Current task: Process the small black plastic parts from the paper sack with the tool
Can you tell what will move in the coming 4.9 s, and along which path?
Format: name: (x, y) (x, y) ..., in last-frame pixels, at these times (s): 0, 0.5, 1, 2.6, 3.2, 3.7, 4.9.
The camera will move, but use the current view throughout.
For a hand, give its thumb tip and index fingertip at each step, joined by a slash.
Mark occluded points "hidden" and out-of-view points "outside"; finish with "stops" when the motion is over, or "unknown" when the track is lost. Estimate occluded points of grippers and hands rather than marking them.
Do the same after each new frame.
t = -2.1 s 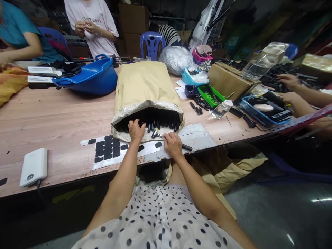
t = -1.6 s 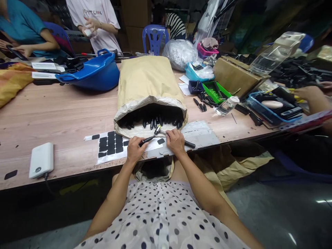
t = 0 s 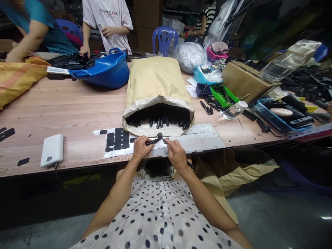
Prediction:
small hammer with black handle: (175, 151) (182, 140) (182, 140) (181, 141) (181, 141) (181, 141) (174, 156)
small black plastic part: hidden hidden hidden hidden (145, 130) (153, 139) (154, 144)
right hand: (168, 145)/(163, 139) (175, 136)/(171, 133) (174, 136)/(171, 132) (173, 137)/(170, 133) (174, 137)/(171, 133) (174, 137)/(171, 133) (167, 150)/(159, 145)

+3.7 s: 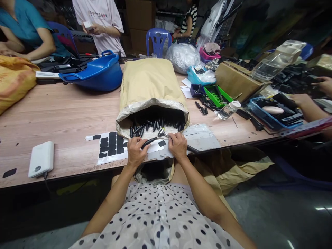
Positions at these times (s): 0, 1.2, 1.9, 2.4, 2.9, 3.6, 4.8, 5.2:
small hammer with black handle: (178, 142) (171, 158) (180, 146) (180, 144) (179, 143) (179, 144) (177, 147) (171, 156)
small black plastic part: (149, 141) (151, 146) (151, 146) (152, 147) hidden hidden hidden hidden
small black plastic part: (141, 132) (141, 132) (141, 132) (141, 132) (141, 132) (136, 136) (151, 146) (149, 146)
left hand: (146, 143)/(146, 140) (149, 149)/(151, 147) (149, 149)/(150, 147) (148, 147)/(149, 149) (158, 172)/(159, 173) (139, 136)/(140, 134) (150, 148)/(150, 145) (150, 148)/(151, 145)
right hand: (170, 138)/(167, 135) (163, 152)/(156, 147) (173, 141)/(169, 137) (173, 140)/(170, 136) (172, 140)/(169, 136) (172, 140)/(169, 135) (171, 142)/(167, 137) (163, 151)/(157, 146)

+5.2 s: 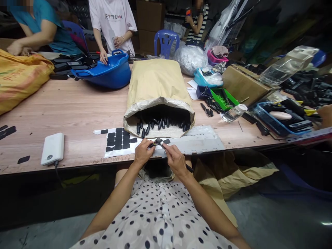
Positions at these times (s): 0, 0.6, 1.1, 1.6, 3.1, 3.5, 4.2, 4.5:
small hammer with black handle: (174, 155) (175, 154) (184, 142) (183, 142) (183, 142) (183, 142) (175, 157) (176, 155)
small black plastic part: (143, 133) (143, 133) (143, 133) (143, 133) (149, 138) (156, 145) stops
left hand: (153, 146)/(155, 143) (153, 146)/(155, 143) (153, 146)/(154, 144) (153, 143)/(154, 144) (147, 141)/(146, 140) (153, 147)/(154, 145) stops
right hand: (167, 150)/(161, 144) (169, 148)/(162, 142) (178, 137)/(173, 133) (177, 137)/(173, 133) (176, 137)/(173, 133) (176, 137)/(173, 132) (167, 151)/(160, 145) (170, 149)/(164, 144)

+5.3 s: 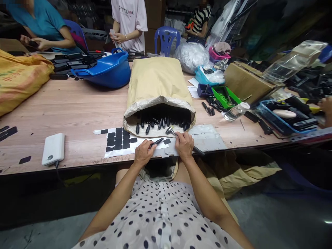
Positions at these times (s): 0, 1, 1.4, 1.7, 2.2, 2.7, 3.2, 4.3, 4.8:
small hammer with black handle: (185, 142) (183, 141) (183, 142) (183, 141) (183, 144) (174, 154) (178, 150) (183, 141) (182, 142)
small black plastic part: (137, 129) (137, 129) (137, 128) (138, 128) (156, 143) (154, 143) (156, 142) (157, 149) hidden
left hand: (154, 145)/(154, 144) (156, 171)/(156, 171) (142, 132)/(139, 131) (138, 132)/(137, 132) (153, 145)/(154, 143) (154, 145)/(155, 143) (154, 145)/(155, 143) (153, 151)/(156, 149) (158, 168)/(162, 166)
right hand: (177, 137)/(175, 133) (177, 137)/(174, 133) (177, 137)/(174, 132) (176, 137)/(173, 133) (176, 139)/(172, 134) (167, 148)/(159, 143) (171, 144)/(166, 138) (176, 137)/(173, 132) (175, 136)/(172, 133)

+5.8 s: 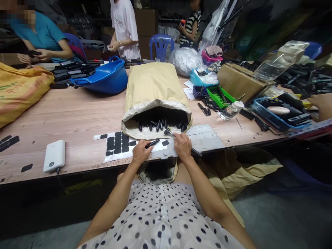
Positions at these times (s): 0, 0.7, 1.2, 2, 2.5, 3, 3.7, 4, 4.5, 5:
small hammer with black handle: (182, 142) (172, 155) (176, 151) (181, 142) (181, 142) (180, 142) (180, 142) (180, 144) (173, 154) (173, 155)
small black plastic part: (141, 127) (141, 127) (141, 127) (141, 127) (141, 127) (144, 133) (153, 144) stops
left hand: (151, 146)/(152, 143) (152, 146)/(152, 144) (152, 146)/(152, 144) (149, 142)/(151, 145) (159, 171)/(159, 174) (147, 132)/(147, 133) (151, 147)/(151, 144) stops
right hand: (176, 138)/(172, 134) (164, 148)/(156, 144) (168, 143)/(163, 138) (173, 138)/(171, 134) (173, 138)/(170, 134) (173, 138)/(170, 134) (173, 138)/(170, 134) (173, 138)/(170, 134) (166, 147)/(161, 143) (164, 148)/(158, 144)

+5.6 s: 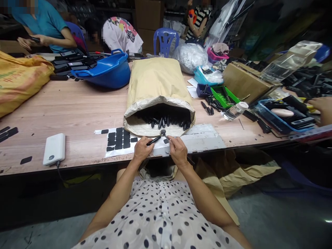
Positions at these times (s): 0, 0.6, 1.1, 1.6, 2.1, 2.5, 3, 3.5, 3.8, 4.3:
small hammer with black handle: (177, 148) (181, 141) (180, 140) (180, 141) (180, 141) (181, 141) (176, 146) (170, 152) (173, 150) (184, 143)
small black plastic part: hidden hidden hidden (151, 123) (152, 120) (152, 140) stops
left hand: (152, 143)/(154, 141) (152, 141)/(153, 141) (158, 171)/(159, 170) (164, 155)/(164, 159) (150, 123)/(151, 121) (150, 143)/(152, 139) stops
right hand: (170, 141)/(165, 136) (174, 135)/(171, 131) (173, 135)/(171, 132) (172, 136)/(171, 133) (172, 136)/(171, 133) (173, 136)/(171, 133) (169, 139)/(165, 135) (162, 145)/(157, 141) (166, 143)/(160, 138) (177, 136)/(173, 132)

